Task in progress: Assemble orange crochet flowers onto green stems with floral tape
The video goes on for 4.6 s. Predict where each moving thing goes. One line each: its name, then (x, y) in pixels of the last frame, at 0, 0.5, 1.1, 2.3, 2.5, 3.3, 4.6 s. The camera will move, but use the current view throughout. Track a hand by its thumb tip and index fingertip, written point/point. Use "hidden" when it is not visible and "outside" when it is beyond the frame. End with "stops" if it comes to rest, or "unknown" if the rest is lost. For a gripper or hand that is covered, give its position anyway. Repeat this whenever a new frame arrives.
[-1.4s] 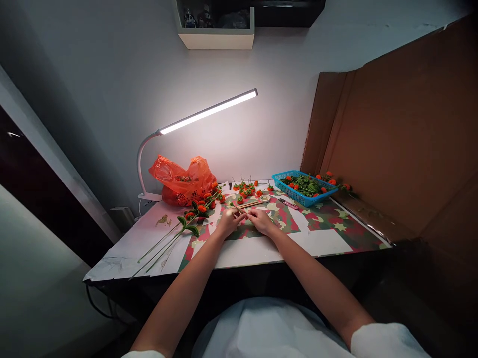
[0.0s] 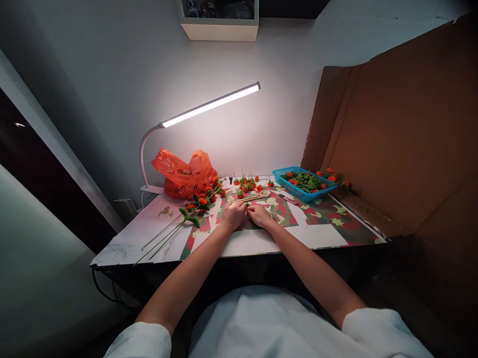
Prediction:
left hand: (243, 209)/(244, 211) (244, 210)/(247, 211) (242, 211)/(246, 212) (241, 200)/(247, 200) (243, 202)/(249, 202) unknown
right hand: (248, 211)/(248, 217) (248, 212)/(249, 218) (248, 212)/(248, 217) (245, 211)/(248, 197) (249, 206)/(251, 194) (245, 204)/(245, 210) (245, 209)/(243, 215)

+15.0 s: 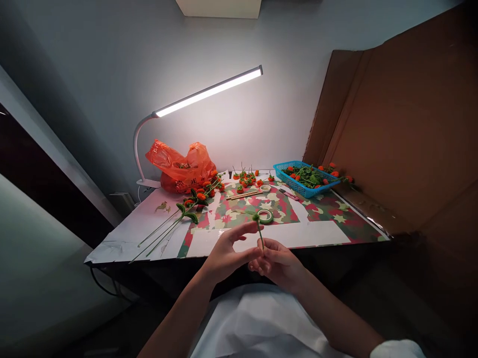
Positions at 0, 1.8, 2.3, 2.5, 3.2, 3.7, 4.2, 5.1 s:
green stem with crochet calyx: hidden hidden hidden hidden (256, 172) (253, 190) stops
right hand: (264, 250)/(266, 260) (301, 166)/(302, 171) (311, 160)/(312, 158) (295, 172)/(299, 174) (261, 180)/(261, 183) (255, 203)/(254, 208) (256, 207)/(255, 210) (253, 207)/(250, 207)

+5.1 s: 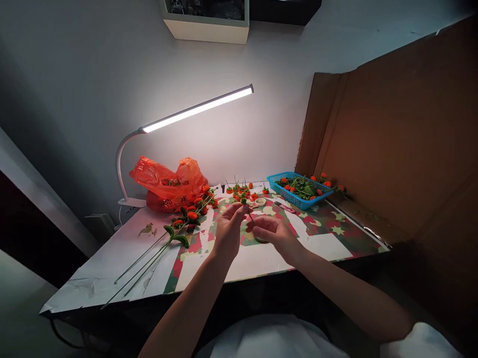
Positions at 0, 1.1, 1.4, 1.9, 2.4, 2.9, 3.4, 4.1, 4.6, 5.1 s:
right hand: (251, 228)/(248, 228) (242, 212)/(244, 217) (240, 211)/(239, 214) (242, 214)/(240, 216) (242, 217)/(240, 219) (244, 218)/(242, 221) (245, 217)/(242, 218) (244, 219)/(243, 221) (244, 218)/(243, 220) (244, 214)/(242, 220)

